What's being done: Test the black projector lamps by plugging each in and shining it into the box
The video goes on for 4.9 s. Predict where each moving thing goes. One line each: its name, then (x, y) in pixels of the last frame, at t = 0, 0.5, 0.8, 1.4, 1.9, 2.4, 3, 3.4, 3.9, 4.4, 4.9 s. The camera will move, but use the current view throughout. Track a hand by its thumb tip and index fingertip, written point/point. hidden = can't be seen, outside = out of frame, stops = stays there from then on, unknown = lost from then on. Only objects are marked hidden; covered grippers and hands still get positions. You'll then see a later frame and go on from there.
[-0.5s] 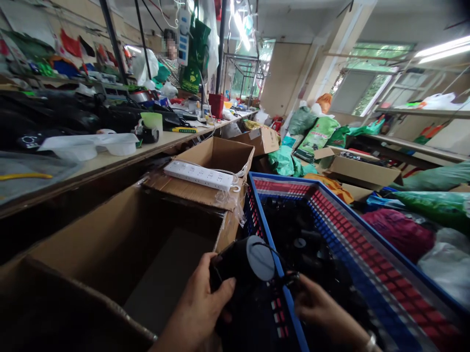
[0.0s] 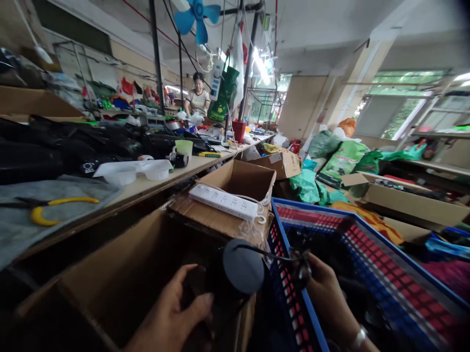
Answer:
black projector lamp with cord: (234, 277) (200, 250) (201, 251) (209, 246) (208, 241) stops
left hand: (217, 287)/(208, 272) (179, 257)/(175, 256) (181, 257)/(176, 253) (189, 258)/(188, 247) (188, 256)/(189, 245) (180, 256)/(182, 242) (179, 258)/(178, 248) (179, 257)/(178, 248) (179, 258)/(179, 247) (179, 258)/(181, 243) (181, 258)/(183, 243)
right hand: (289, 265)/(285, 257) (236, 194)/(234, 196) (237, 195)/(236, 198) (235, 200)/(232, 198) stops

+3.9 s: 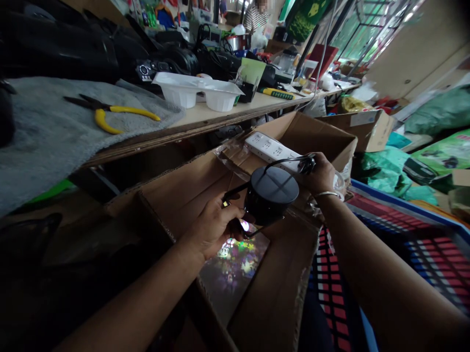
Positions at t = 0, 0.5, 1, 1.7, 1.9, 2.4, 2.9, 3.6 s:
black projector lamp with cord: (268, 198) (269, 199) (270, 200) (271, 200) (271, 201) (270, 199) (276, 182) (274, 185)
left hand: (248, 214)/(245, 201) (248, 215)/(246, 197) (250, 215)/(247, 198) (249, 217)/(245, 198) (248, 217)/(244, 199) (248, 214)/(244, 198) (252, 197)/(257, 193) (248, 198)/(252, 190)

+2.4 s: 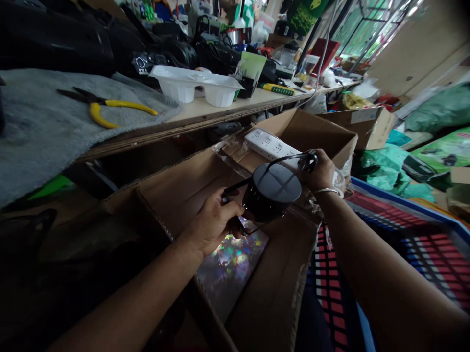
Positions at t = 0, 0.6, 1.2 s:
black projector lamp with cord: (269, 196) (275, 179) (274, 182)
left hand: (247, 211)/(243, 195) (251, 193)/(257, 189) (247, 195)/(251, 187)

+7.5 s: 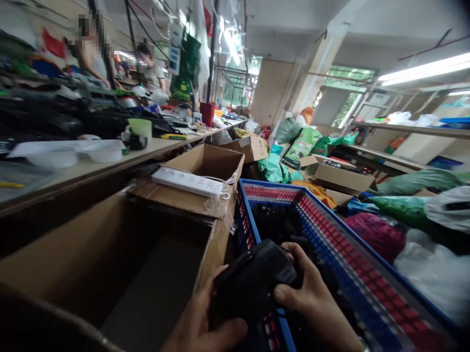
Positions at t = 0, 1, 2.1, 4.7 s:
black projector lamp with cord: (255, 282) (223, 262) (166, 220) (171, 208)
left hand: (241, 316)/(235, 265) (196, 269)/(192, 255) (142, 230)/(143, 226) (138, 232)/(139, 220)
right hand: (280, 287)/(278, 250) (233, 271)/(232, 274) (198, 176)/(197, 178) (198, 178)/(198, 179)

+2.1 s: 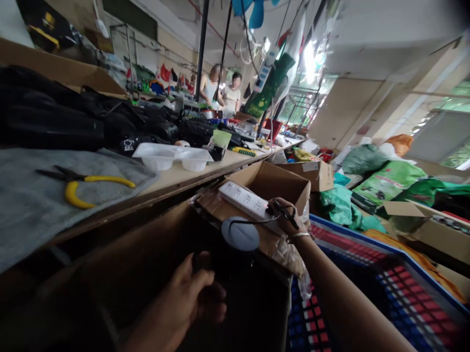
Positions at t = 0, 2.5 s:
black projector lamp with cord: (234, 253) (239, 238)

